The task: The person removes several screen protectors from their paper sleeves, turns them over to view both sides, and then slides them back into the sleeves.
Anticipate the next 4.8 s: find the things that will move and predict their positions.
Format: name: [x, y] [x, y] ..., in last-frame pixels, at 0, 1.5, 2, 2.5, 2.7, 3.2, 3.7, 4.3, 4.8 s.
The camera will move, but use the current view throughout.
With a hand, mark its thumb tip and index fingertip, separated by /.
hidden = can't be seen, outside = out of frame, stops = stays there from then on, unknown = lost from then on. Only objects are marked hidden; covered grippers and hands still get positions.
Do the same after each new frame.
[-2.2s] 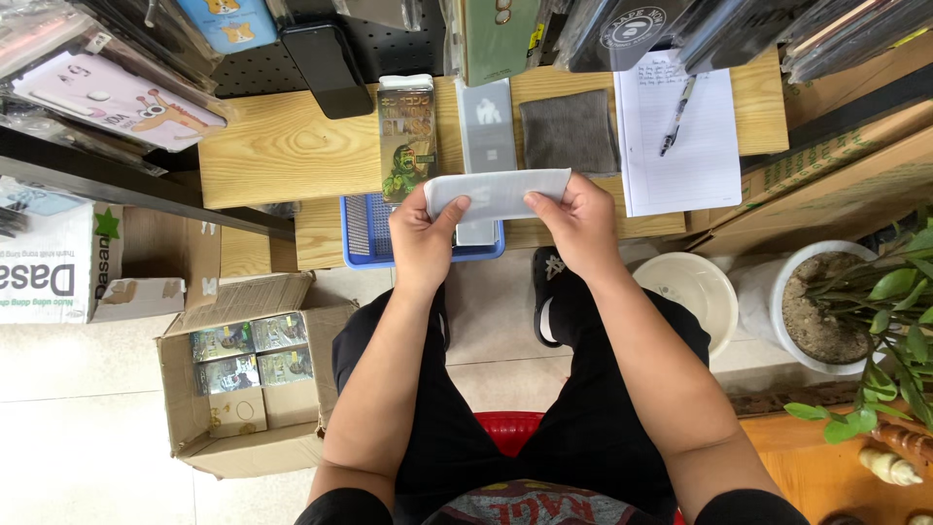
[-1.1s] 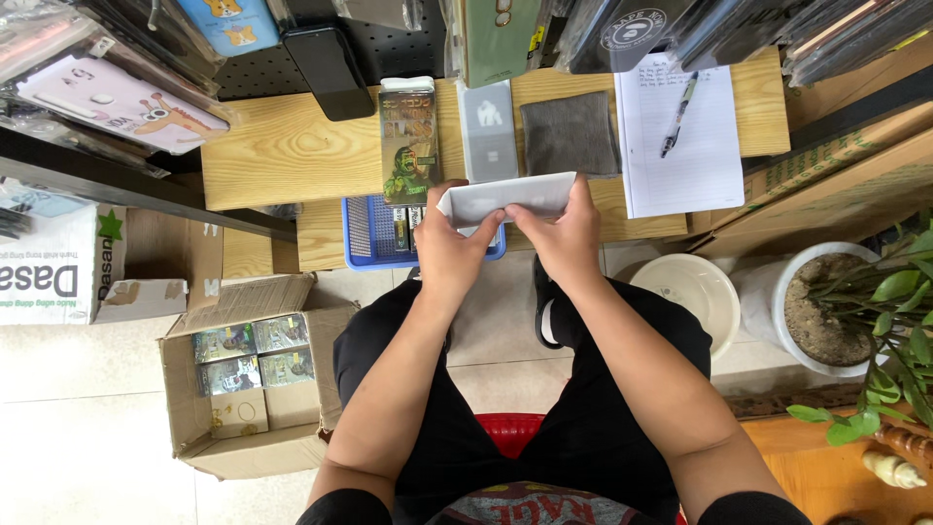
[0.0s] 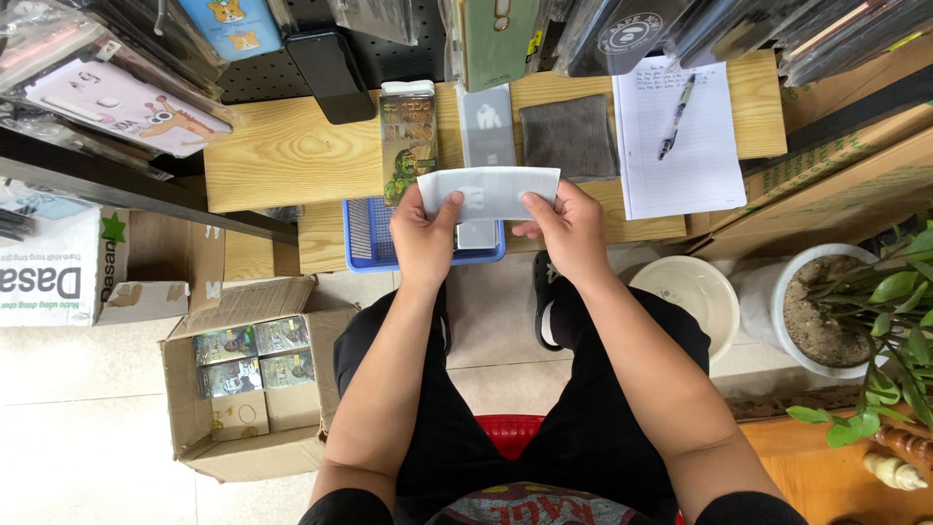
screen protector in a white sleeve: [488, 193] [410, 143] [414, 139] [413, 138] [412, 140] stops
white translucent paper sleeve: [487, 128] [487, 128] [487, 128] [487, 128] [492, 134] [495, 130] [459, 177] [472, 182] [471, 166]
left hand: [456, 200]/[446, 195] [405, 175]/[400, 152] [446, 180]/[411, 150] [441, 180]/[406, 146] [442, 178]/[407, 147] [459, 171]/[429, 137] [467, 178]/[473, 172] [470, 193]/[481, 196] [474, 178]/[485, 183]
right hand: [528, 202]/[528, 204] [418, 221]/[411, 189] [487, 185]/[497, 153] [491, 181]/[518, 163] [498, 178]/[526, 159] [510, 166]/[525, 155] [527, 175]/[529, 160] [547, 162]/[560, 130] [515, 196]/[508, 219]

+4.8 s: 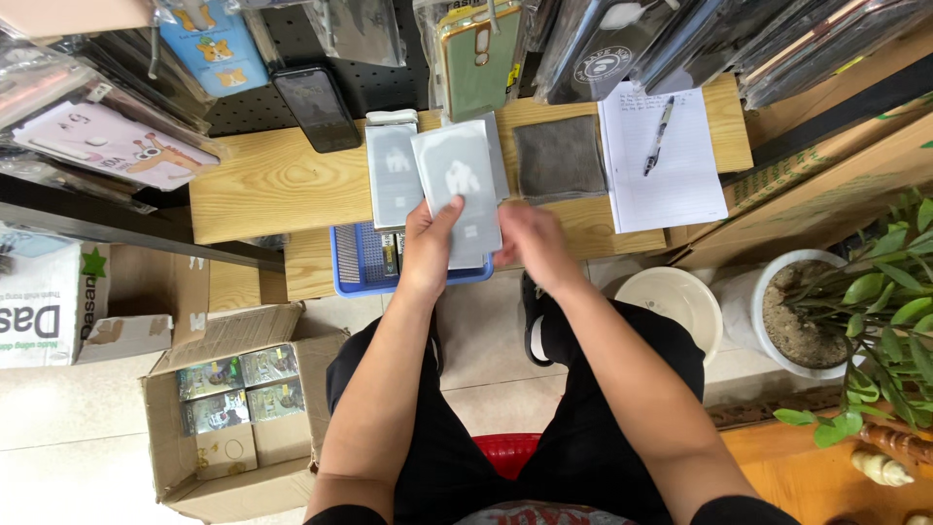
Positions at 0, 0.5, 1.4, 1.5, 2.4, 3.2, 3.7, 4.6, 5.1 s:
white translucent paper sleeve: [458, 191] [467, 234] [510, 280] [519, 290] [515, 312] [475, 265] [446, 250] [470, 267] [435, 241]
black screen protector with gorilla logo: hidden hidden [520, 213] [528, 221] [522, 253] [486, 260] [453, 246] [482, 265] [443, 235]
left hand: [461, 202]/[472, 206] [427, 204]/[478, 172] [492, 229]/[553, 254] [501, 241]/[564, 270] [485, 227]/[565, 258] [454, 216]/[511, 218] [414, 205]/[471, 199] [460, 222]/[501, 224] [399, 196]/[442, 170]
right hand: [501, 218]/[495, 240] [478, 277]/[482, 295] [566, 225]/[508, 191] [568, 228]/[506, 191] [562, 198]/[523, 177] [509, 239]/[504, 187] [464, 312]/[433, 259] [514, 267]/[479, 219] [453, 371]/[417, 320]

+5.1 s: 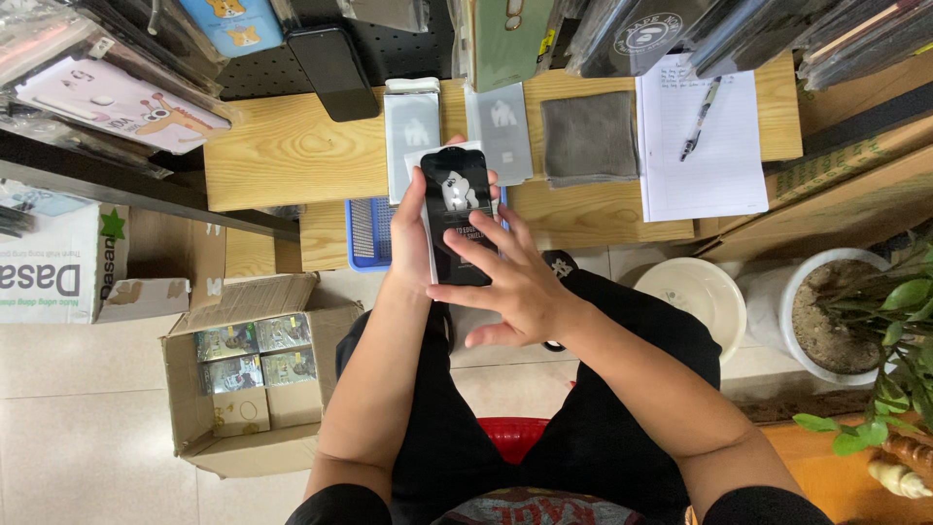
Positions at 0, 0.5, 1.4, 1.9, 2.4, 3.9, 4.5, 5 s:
white translucent paper sleeve: [452, 222] [484, 249] [450, 224] [489, 258] [490, 256] [450, 213] [434, 215] [446, 217]
black screen protector with gorilla logo: [461, 216] [494, 243] [458, 210] [501, 247] [508, 251] [447, 212] [432, 198] [437, 202]
left hand: [417, 172]/[464, 146] [464, 196]/[511, 188] [412, 174]/[455, 144] [472, 193]/[522, 198] [494, 207]/[533, 204] [398, 175]/[467, 160] [371, 174]/[393, 141] [377, 176]/[412, 143]
right hand: [464, 359]/[429, 305] [507, 286]/[470, 236] [468, 344]/[431, 290] [518, 272]/[483, 215] [510, 262]/[497, 188] [500, 288]/[480, 224] [488, 321]/[457, 263] [492, 309]/[464, 254]

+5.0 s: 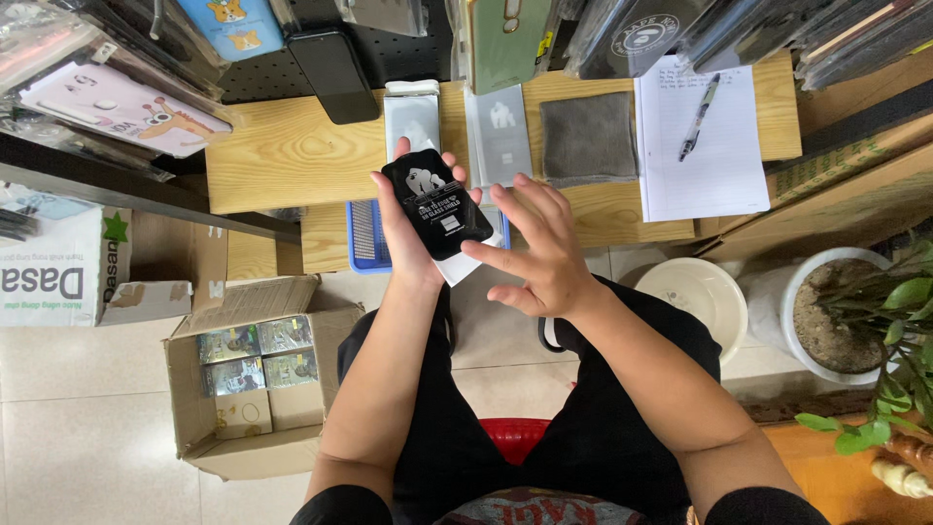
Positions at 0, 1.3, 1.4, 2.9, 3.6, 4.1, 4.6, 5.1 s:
white translucent paper sleeve: [445, 219] [454, 236] [469, 242] [487, 243] [473, 225] [482, 228] stops
black screen protector with gorilla logo: [436, 204] [472, 223] [487, 230] [511, 219] [549, 224] [550, 237] stops
left hand: [376, 179]/[410, 146] [435, 182]/[453, 153] [465, 193]/[496, 156] [527, 239]/[508, 167] [477, 211]/[478, 158] [505, 221]/[497, 170] [504, 211]/[504, 174] [503, 202]/[507, 191]
right hand: [490, 310]/[462, 256] [492, 307]/[458, 261] [510, 279]/[473, 238] [522, 247]/[497, 205] [594, 174]/[551, 147] [598, 192]/[534, 169] [592, 173]/[530, 163] [588, 187]/[534, 168]

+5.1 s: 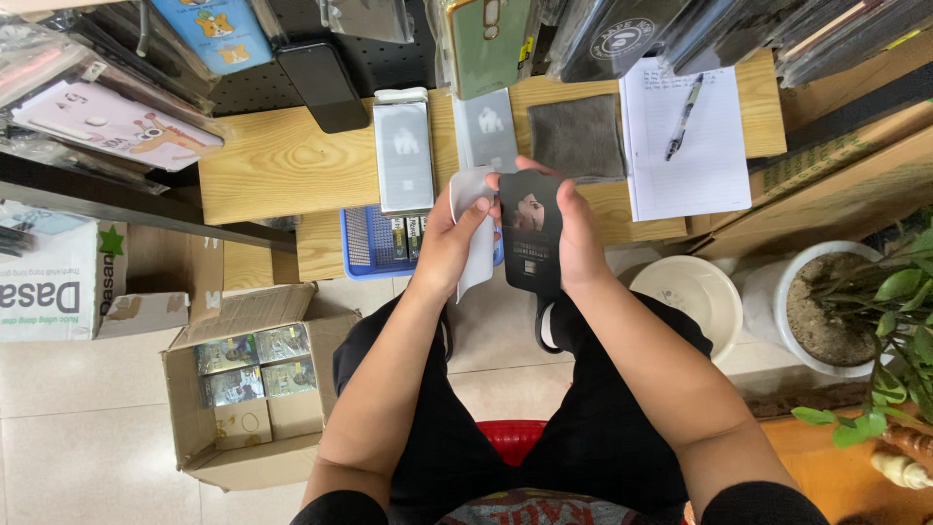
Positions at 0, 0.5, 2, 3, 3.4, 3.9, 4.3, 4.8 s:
white translucent paper sleeve: [472, 233] [474, 235] [478, 237] [504, 219] [490, 249] [492, 256] [492, 266] [501, 286]
black screen protector with gorilla logo: [532, 232] [530, 232] [533, 231] [518, 203] [502, 224] [502, 230] [500, 238] [516, 260]
left hand: [490, 204]/[494, 192] [485, 203]/[492, 196] [491, 201]/[498, 199] [532, 238]/[510, 184] [472, 213]/[528, 219] [469, 214]/[533, 224] [471, 227]/[527, 231] [497, 228]/[547, 242]
right hand: [572, 186]/[519, 169] [564, 191]/[522, 165] [576, 173]/[522, 156] [530, 200]/[531, 156] [548, 198]/[539, 167] [543, 210]/[538, 173] [540, 215]/[533, 178] [565, 206]/[518, 179]

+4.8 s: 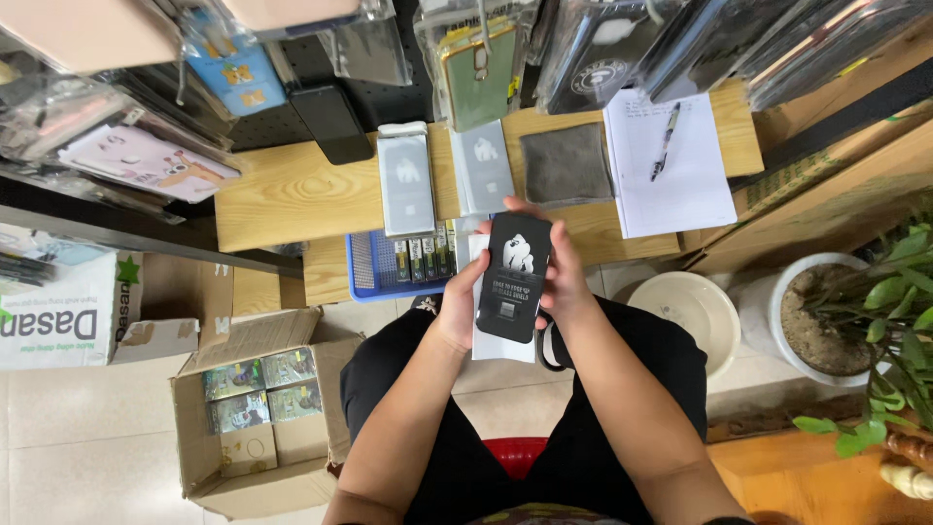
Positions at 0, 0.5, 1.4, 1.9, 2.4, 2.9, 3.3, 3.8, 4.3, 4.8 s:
white translucent paper sleeve: [500, 302] [505, 287] [518, 307] [500, 294] [470, 239] [493, 234] [491, 232] [487, 227] [473, 233] [490, 233]
black screen protector with gorilla logo: [513, 277] [608, 223] [521, 242] hidden hidden hidden hidden hidden hidden hidden
left hand: [495, 248]/[541, 260] [512, 280]/[510, 291] [529, 288]/[529, 289] [509, 269]/[508, 266] [438, 234]/[422, 229] [488, 251]/[455, 231] [473, 244]/[456, 237] [458, 238]/[458, 234] [445, 233]/[407, 193] [488, 252]/[454, 233]
right hand: [557, 226]/[513, 203] [682, 177]/[625, 152] [548, 216]/[514, 210] [509, 255]/[499, 250] [516, 261]/[515, 259] [496, 253]/[535, 226] [506, 243]/[528, 228] [522, 236]/[530, 233] [502, 250]/[527, 185] [499, 250]/[529, 234]

